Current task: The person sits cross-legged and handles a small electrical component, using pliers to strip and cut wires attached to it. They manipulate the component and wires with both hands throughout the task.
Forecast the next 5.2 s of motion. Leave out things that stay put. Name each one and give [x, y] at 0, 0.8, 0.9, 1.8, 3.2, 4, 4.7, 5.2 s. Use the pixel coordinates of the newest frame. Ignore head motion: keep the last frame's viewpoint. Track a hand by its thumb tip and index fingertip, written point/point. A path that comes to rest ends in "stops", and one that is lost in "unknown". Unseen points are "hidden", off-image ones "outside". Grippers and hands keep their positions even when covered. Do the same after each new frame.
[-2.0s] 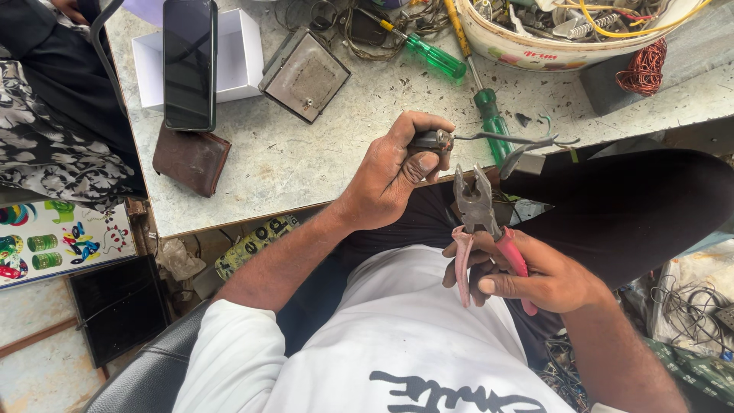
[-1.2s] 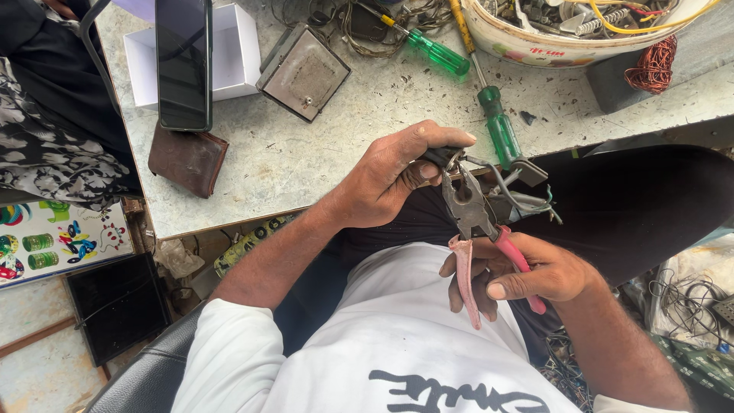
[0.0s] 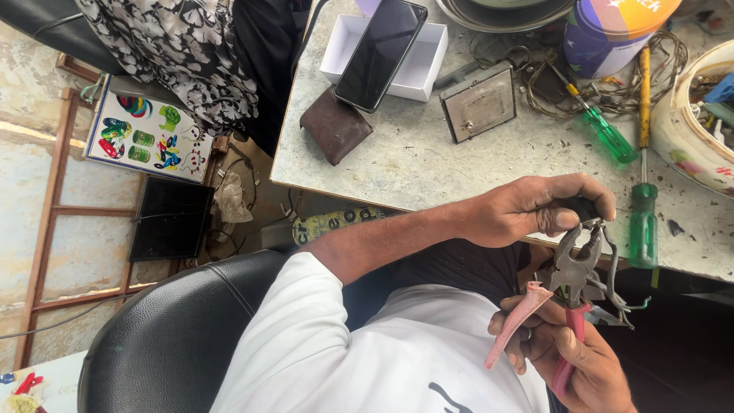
pink-handled pliers: [570, 276] [568, 282] [568, 284] [574, 292] [593, 285] [595, 276] [600, 276] [602, 275]
left hand: [575, 222]/[604, 215] [571, 230]/[600, 226] [571, 232]/[600, 228] [581, 232]/[610, 229] [576, 222]/[589, 213] [572, 218]/[592, 216] [574, 230]/[588, 218] [569, 226]/[585, 215]
right hand: [574, 330]/[520, 290] [555, 333]/[520, 294] [556, 335]/[515, 300] [548, 334]/[521, 318] [547, 314]/[542, 292] [552, 311]/[550, 287] stops

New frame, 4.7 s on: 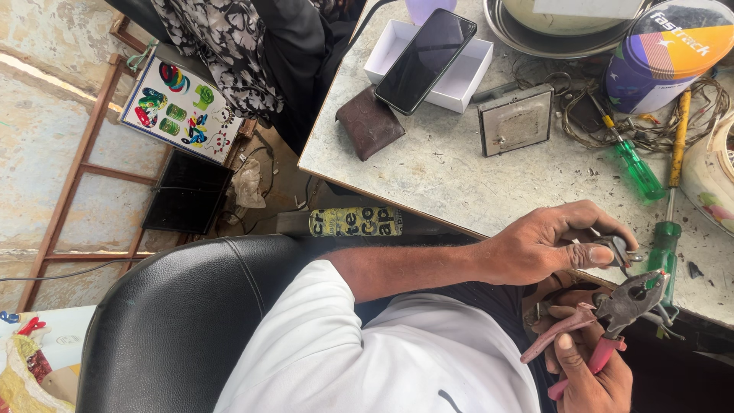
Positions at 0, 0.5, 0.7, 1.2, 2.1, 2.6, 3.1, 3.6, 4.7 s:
pink-handled pliers: [618, 310] [620, 310] [619, 309] [603, 306] [603, 305] [603, 302] [602, 303] [603, 304] [595, 305]
small black electrical component with grey wires: [615, 250] [612, 250] [612, 249] [604, 245] [600, 244] [598, 243] [600, 244] [600, 245] hidden
left hand: [604, 259]/[619, 249] [599, 254]/[616, 246] [599, 252]/[615, 244] [592, 248]/[609, 240] [585, 243]/[602, 242] stops
right hand: [565, 335]/[567, 312] [565, 336]/[567, 314] [564, 336]/[567, 315] [554, 336]/[556, 314] [552, 335]/[551, 314] [553, 334]/[553, 313] [553, 334]/[557, 312] [551, 335]/[555, 313] [547, 337]/[549, 313]

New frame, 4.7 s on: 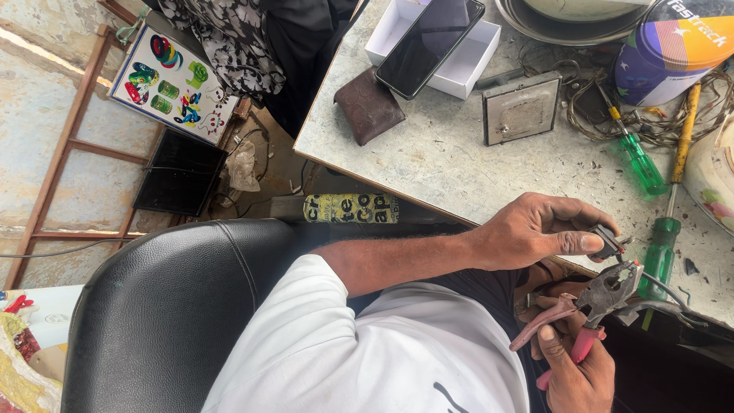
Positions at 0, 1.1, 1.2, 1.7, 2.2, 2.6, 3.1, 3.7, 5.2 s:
pink-handled pliers: [598, 298] [600, 302] [601, 303] [601, 309] [590, 312] [600, 309] [601, 306] [596, 305] [605, 304]
small black electrical component with grey wires: hidden [622, 256] [622, 259] [626, 267] [631, 269] [626, 265] [632, 269] [630, 265] [618, 257]
right hand: [548, 329]/[550, 305] [564, 328]/[570, 310] [568, 330]/[581, 309] [591, 328]/[640, 309] [578, 331]/[610, 319] [581, 325]/[613, 310] [576, 326]/[624, 310] [589, 340]/[624, 314] [602, 339]/[652, 310]

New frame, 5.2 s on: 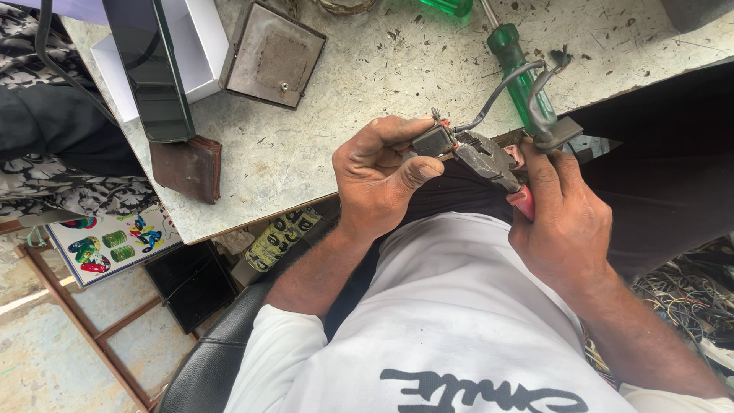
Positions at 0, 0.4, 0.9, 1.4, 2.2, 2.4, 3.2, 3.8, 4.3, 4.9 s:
pink-handled pliers: [494, 164] [495, 163] [498, 164] [496, 163] [497, 165] [495, 165] [499, 167] [500, 171] [486, 197] [487, 193]
left hand: [434, 169]/[427, 130] [447, 171]/[436, 129] [448, 170]/[440, 129] [448, 172]/[437, 130] [441, 172]/[430, 133] [439, 172]/[431, 130] [445, 174]/[432, 136] [443, 168]/[433, 132] [421, 175]/[427, 137] [411, 158]/[417, 120]
right hand: [522, 192]/[529, 138] [520, 196]/[529, 141] [524, 200]/[526, 150] [522, 193]/[532, 142] [501, 206]/[512, 155] [509, 202]/[517, 151] [528, 187]/[536, 147] [512, 203]/[520, 169] [514, 223]/[513, 186] [496, 227]/[492, 198]

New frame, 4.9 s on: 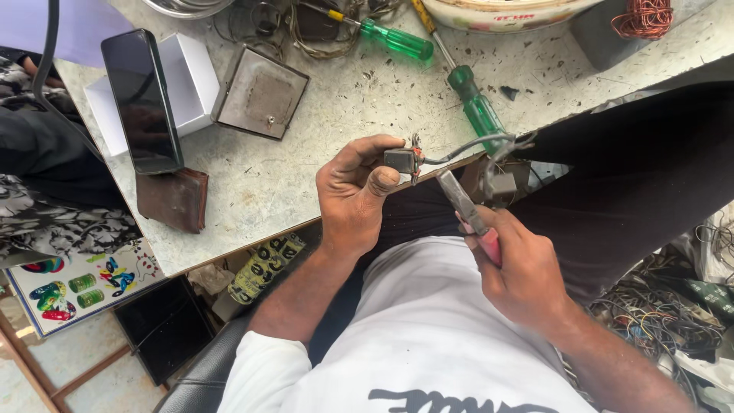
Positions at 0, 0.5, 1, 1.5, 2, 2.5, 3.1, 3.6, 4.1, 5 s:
pink-handled pliers: [464, 206] [460, 194] [456, 199] [449, 217] [461, 225] [454, 223] [457, 209] [464, 202] [446, 208] [455, 206]
small black electrical component with grey wires: [403, 159] [411, 164] [404, 167] [405, 196] [419, 202] [412, 194] [412, 173] [416, 158] [405, 179] [406, 162]
left hand: [393, 174]/[398, 141] [400, 183]/[405, 145] [388, 174]/[423, 156] [379, 168]/[408, 191] [393, 174]/[415, 213] [382, 167]/[410, 210] [385, 143]/[430, 169] [450, 200]/[415, 137] [414, 197]/[403, 168] [410, 184]/[420, 148]
right hand: [474, 238]/[469, 210] [468, 229]/[473, 184] [483, 223]/[488, 193] [456, 262]/[466, 252] [462, 273]/[471, 264] [457, 281]/[448, 272] [460, 266]/[459, 259] [471, 266]/[456, 260] [448, 260]/[461, 254] [475, 275]/[454, 271]

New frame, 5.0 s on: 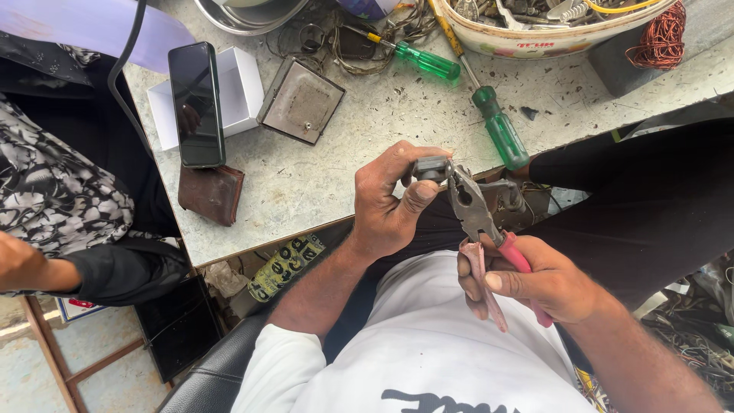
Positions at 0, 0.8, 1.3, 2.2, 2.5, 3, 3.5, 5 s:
pink-handled pliers: [475, 216] [476, 214] [473, 215] [475, 213] [472, 210] [473, 219] [500, 226] [509, 292]
small black electrical component with grey wires: [432, 170] [427, 187] [423, 192] [442, 195] [432, 197] [427, 200] [437, 211] [433, 255]
left hand: [437, 190]/[445, 158] [445, 223]/[440, 169] [440, 223]/[443, 184] [454, 212]/[459, 162] [444, 215]/[452, 172] [438, 219]/[450, 182] [459, 234]/[447, 205] [433, 298]/[459, 258]
right hand: [492, 283]/[469, 278] [501, 251]/[502, 211] [490, 255]/[495, 221] [473, 256]/[470, 216] [475, 246]/[486, 193] [463, 268]/[472, 238] [523, 246]/[529, 222] [527, 309]/[491, 285]

